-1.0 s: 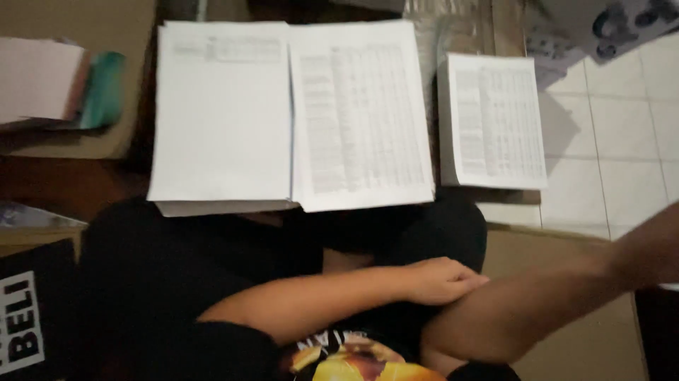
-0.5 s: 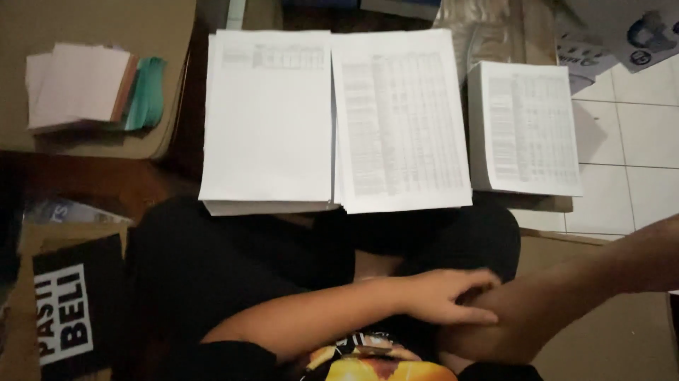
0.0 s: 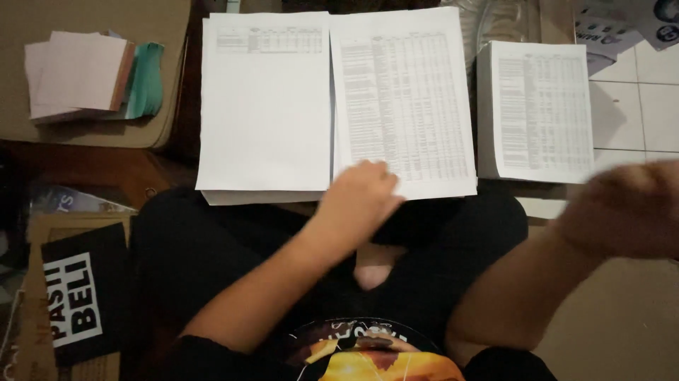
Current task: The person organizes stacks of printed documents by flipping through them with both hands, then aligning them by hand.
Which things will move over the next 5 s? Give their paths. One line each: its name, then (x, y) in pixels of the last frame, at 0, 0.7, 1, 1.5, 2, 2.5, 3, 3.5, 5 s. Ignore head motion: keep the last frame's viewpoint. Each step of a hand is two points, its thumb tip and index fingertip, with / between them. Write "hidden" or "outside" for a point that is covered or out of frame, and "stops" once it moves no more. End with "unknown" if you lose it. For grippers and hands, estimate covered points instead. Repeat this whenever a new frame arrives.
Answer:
bunch of printed paper sheets: (403, 104) (376, 101) (360, 114) (253, 87) (252, 97) (279, 86) (415, 82) (381, 96) (456, 56)
left hand: (404, 206)/(388, 197) (344, 173)/(341, 168) (232, 169)/(213, 139) (243, 192)/(232, 172) (222, 185)/(223, 185) (237, 155)/(238, 146) (379, 191)/(361, 185) (323, 166)/(318, 163) (378, 199)/(358, 183)
right hand: outside (410, 187)/(395, 164) (393, 173)/(382, 154) (281, 155)/(262, 136) (278, 169)/(261, 150) (316, 130)/(309, 112) (428, 140)/(411, 124) (444, 180)/(425, 167) (448, 112)/(452, 81)

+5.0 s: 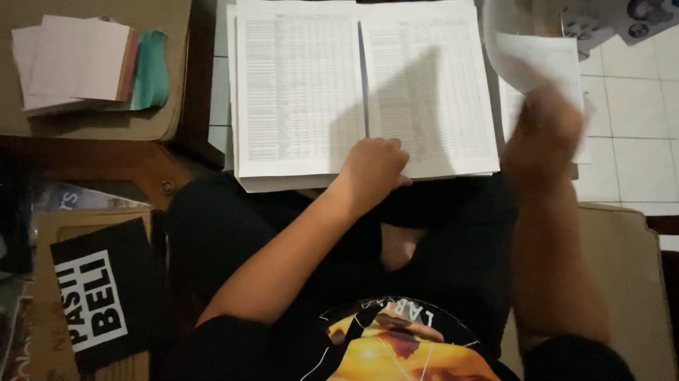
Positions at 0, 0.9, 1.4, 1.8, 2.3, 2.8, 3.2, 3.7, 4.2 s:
bunch of printed paper sheets: (515, 42) (332, 38) (297, 84) (483, 45) (431, 83) (424, 46) (298, 73) (327, 72) (432, 69)
left hand: (410, 182)/(390, 168) (290, 180)/(275, 156) (272, 148)/(274, 149) (405, 171)/(398, 157) (401, 157)/(400, 165) (288, 179)/(270, 160) (267, 178)/(265, 170) (301, 123)/(297, 103) (391, 165)/(390, 163)
right hand: (512, 92)/(514, 65) (377, 95)/(359, 64) (304, 156)/(298, 136) (455, 84)/(451, 75) (440, 171)/(423, 142) (444, 91)/(435, 80) (310, 153)/(293, 138) (366, 107)/(367, 109) (467, 136)/(439, 119)

